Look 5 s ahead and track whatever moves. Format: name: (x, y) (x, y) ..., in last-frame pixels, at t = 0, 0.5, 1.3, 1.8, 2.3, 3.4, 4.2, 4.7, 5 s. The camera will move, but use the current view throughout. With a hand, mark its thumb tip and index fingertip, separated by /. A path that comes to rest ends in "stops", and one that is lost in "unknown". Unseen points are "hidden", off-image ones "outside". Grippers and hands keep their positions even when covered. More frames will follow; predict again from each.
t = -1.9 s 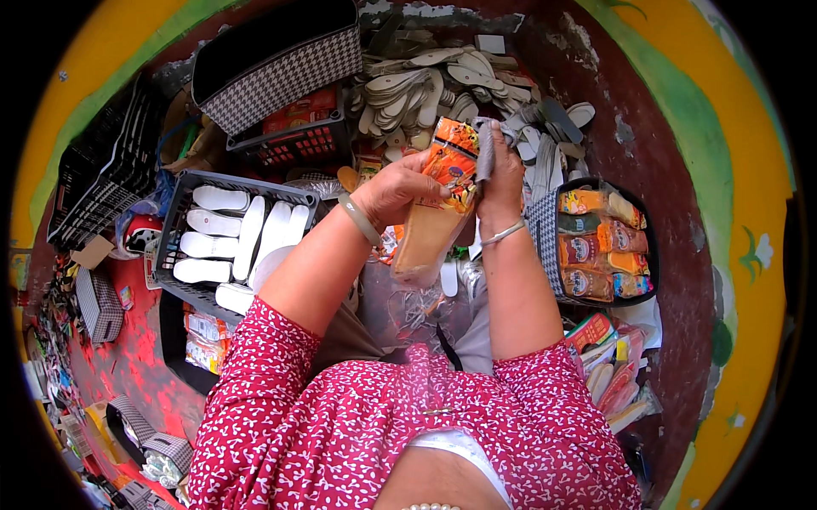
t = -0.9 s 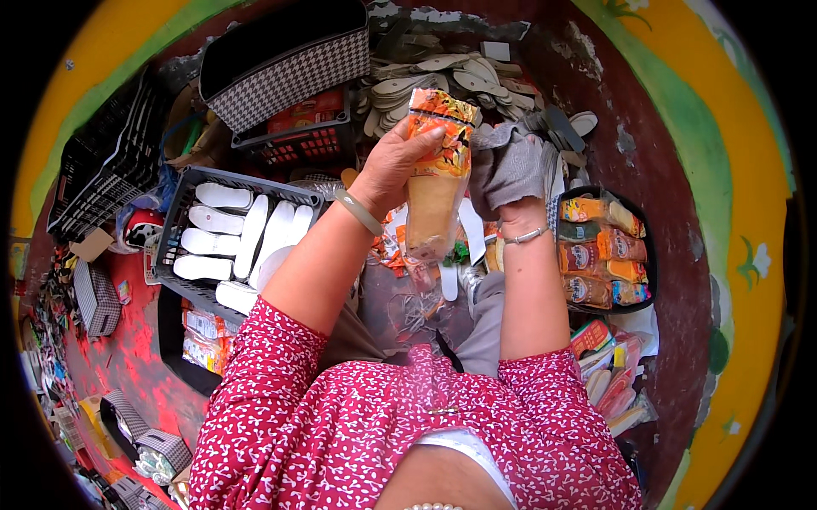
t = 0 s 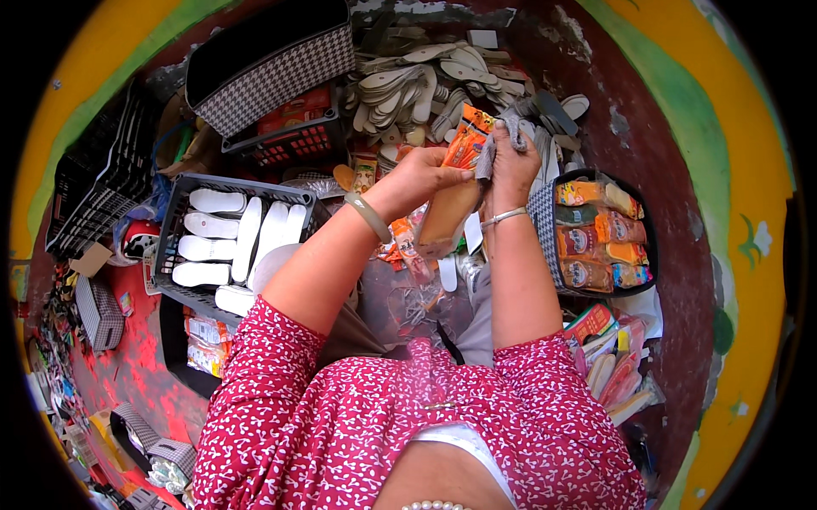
tan insoles in orange-topped clear packet: (454, 182) (431, 147) (440, 151) (396, 129) (375, 125) (381, 121) (372, 79) (320, 83) (365, 93)
gray cloth: (502, 140) (507, 152) (460, 144) (416, 212) (421, 208) (438, 160) (444, 182) (498, 176) (476, 122)
left hand: (472, 173)/(473, 170) (431, 127)/(440, 125) (443, 139)/(445, 132) (379, 96)/(391, 93) (350, 92)/(361, 87) (381, 103)/(386, 108) (387, 93)/(405, 87) (332, 82)/(360, 79) (383, 100)/(412, 105)
right hand: (497, 123)/(497, 125) (552, 123)/(510, 110) (451, 124)/(458, 133) (399, 179)/(399, 177) (406, 187)/(401, 177) (439, 152)/(442, 133) (439, 158)/(438, 145) (513, 133)/(503, 134) (460, 136)/(491, 87)

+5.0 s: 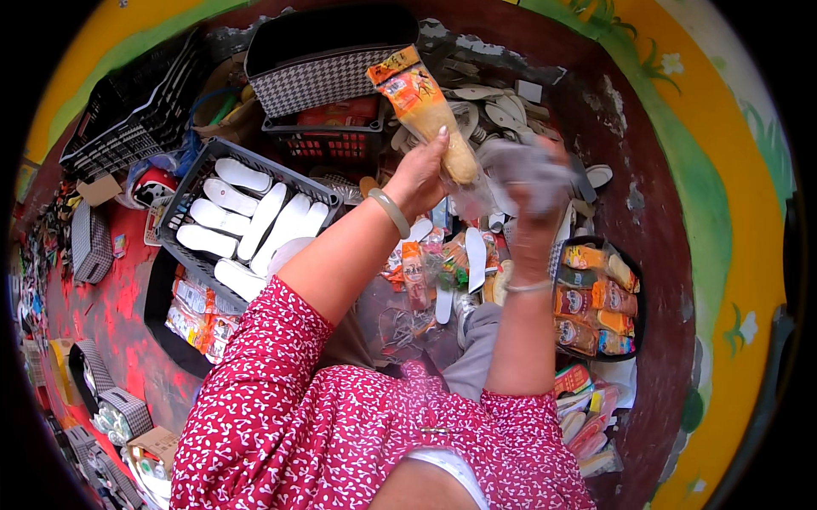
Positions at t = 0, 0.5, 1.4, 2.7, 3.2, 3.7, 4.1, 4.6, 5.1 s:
tan insoles in orange-topped clear packet: (426, 117) (440, 114) (426, 122) (442, 143) (478, 197) (478, 230) (460, 255) (470, 228) (454, 247)
gray cloth: (523, 175) (461, 225) (461, 224) (536, 184) (509, 173) (504, 198) (517, 208) (565, 207) (513, 219)
left hand: (441, 129)/(464, 141) (460, 139)/(474, 145) (423, 112)/(454, 116) (448, 131)/(460, 126) (477, 153)/(506, 167) (492, 251)/(512, 176) (481, 261)/(515, 236) (470, 242)/(514, 191) (476, 248)/(505, 227)
right hand: (508, 184)/(543, 147) (464, 179)/(487, 161) (454, 182)/(445, 184) (597, 204)/(568, 172) (485, 194)/(510, 166) (501, 192)/(520, 168) (525, 185)/(522, 192) (599, 204)/(581, 177) (512, 202)/(518, 188)

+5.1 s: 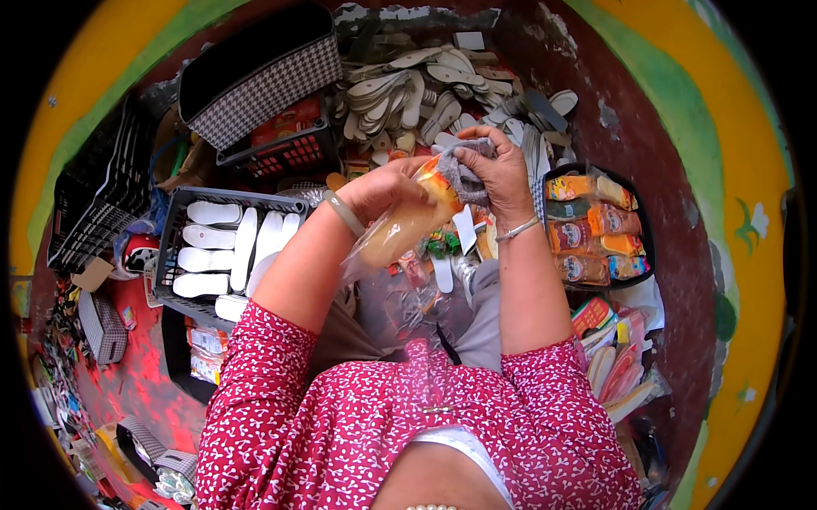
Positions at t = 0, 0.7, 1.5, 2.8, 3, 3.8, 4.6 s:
tan insoles in orange-topped clear packet: (411, 217) (426, 208) (423, 176) (423, 219) (428, 219) (392, 142) (402, 127)
gray cloth: (465, 170) (495, 154) (485, 162) (483, 180) (508, 162) (390, 167) (403, 166)
left hand: (431, 211)/(459, 180) (444, 215)/(454, 208) (438, 179)/(450, 164) (443, 225)/(455, 221) (437, 229)/(449, 223) (366, 125)/(399, 124) (379, 120)/(414, 117)
right hand: (456, 153)/(459, 137) (495, 123)/(504, 124) (480, 131)/(472, 120) (469, 172)/(466, 164) (499, 149)/(498, 143) (387, 181)/(380, 149) (406, 166)/(392, 137)

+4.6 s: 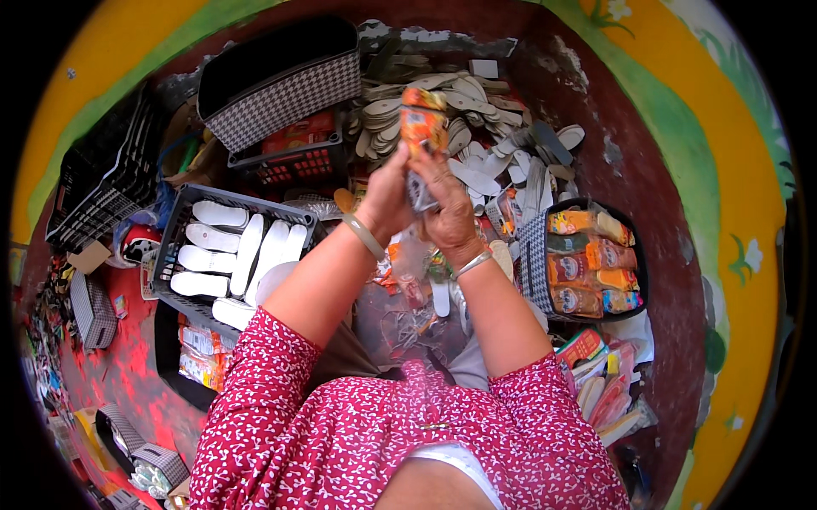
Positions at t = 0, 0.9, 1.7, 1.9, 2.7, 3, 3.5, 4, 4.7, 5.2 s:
tan insoles in orange-topped clear packet: (423, 153) (409, 120) (413, 120) (435, 136) (414, 144) (403, 147) (375, 140) (358, 131) (438, 165) (435, 185)
gray cloth: (421, 191) (456, 226) (469, 221) (455, 237) (457, 234) (453, 247) (470, 243) (510, 230) (438, 202) (440, 204)
left hand: (402, 144)/(435, 144) (364, 104)/(391, 101) (415, 140)/(421, 123) (437, 158)/(443, 141) (406, 123)/(408, 112) (397, 125)/(397, 113) (362, 116)/(362, 106) (341, 109)/(347, 100) (440, 157)/(446, 149) (437, 149)/(443, 149)
right hand: (423, 192)/(414, 163) (447, 183)/(440, 182) (458, 180)/(452, 172) (439, 200)/(433, 195) (443, 192)/(434, 192) (432, 212)/(428, 207) (449, 213)/(452, 219) (516, 183)/(510, 194) (443, 172)/(445, 151) (439, 177)/(434, 173)

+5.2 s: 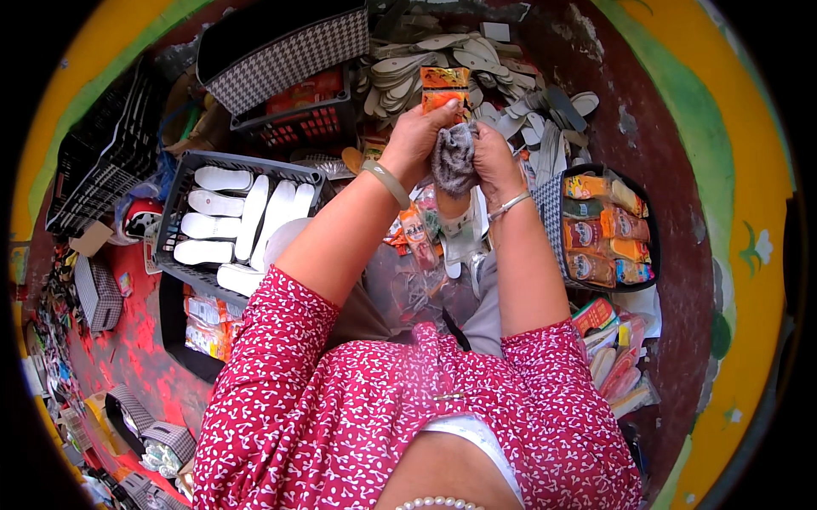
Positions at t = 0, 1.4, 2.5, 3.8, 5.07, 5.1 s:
tan insoles in orange-topped clear packet: (449, 138) (420, 83) (385, 86) (443, 102) (646, 209) (641, 221)
gray cloth: (454, 158) (458, 184) (422, 142) (458, 212) (507, 169) (512, 173)
left hand: (452, 101)/(458, 102) (436, 93)/(444, 89) (392, 92)/(412, 94) (434, 83)/(446, 79) (508, 179)/(510, 169) (508, 180)/(511, 169)
right hand: (453, 131)/(448, 127) (452, 145)/(441, 149) (445, 159)/(423, 140) (450, 168)/(443, 160) (632, 212)/(631, 210) (634, 225)/(634, 224)

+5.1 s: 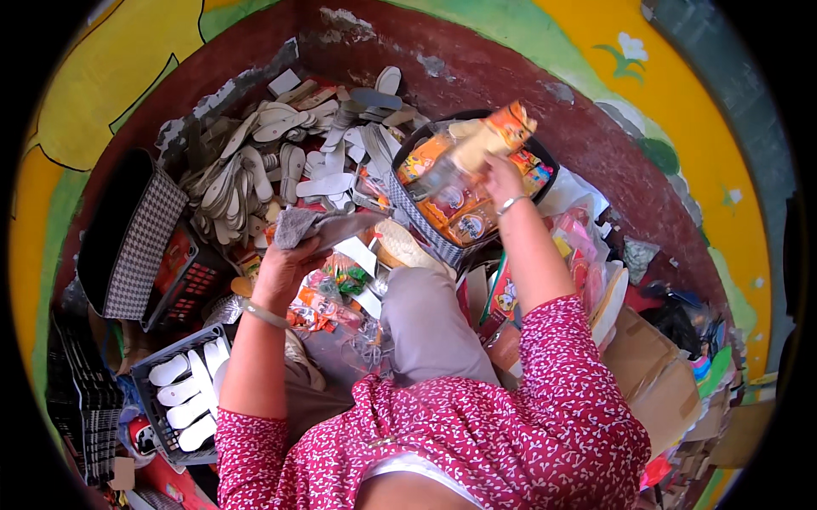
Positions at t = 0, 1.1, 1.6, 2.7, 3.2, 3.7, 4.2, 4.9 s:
tan insoles in orange-topped clear packet: (485, 144) (506, 171) stops
gray cloth: (317, 228) (299, 251) (298, 254) (318, 175) (345, 200) (341, 188) (271, 233) (239, 243)
reddish insoles in orange-topped clear packet: (326, 309) (326, 309) (326, 309) (326, 309) (326, 309) (310, 305) (240, 240) (230, 267)
left hand: (315, 239)/(316, 224) (301, 259)/(301, 249) (301, 261)/(301, 251) (240, 249)/(248, 247) (335, 310)/(337, 313) (313, 302)/(309, 300) (230, 225)/(231, 197) (205, 242)/(232, 213)
right hand: (484, 152)/(483, 151) (483, 176)/(488, 157) (477, 171)/(485, 154) (323, 155)/(309, 145) (348, 161)/(325, 164) (343, 163)/(331, 158) (263, 248)/(242, 219) (235, 232)/(223, 194)

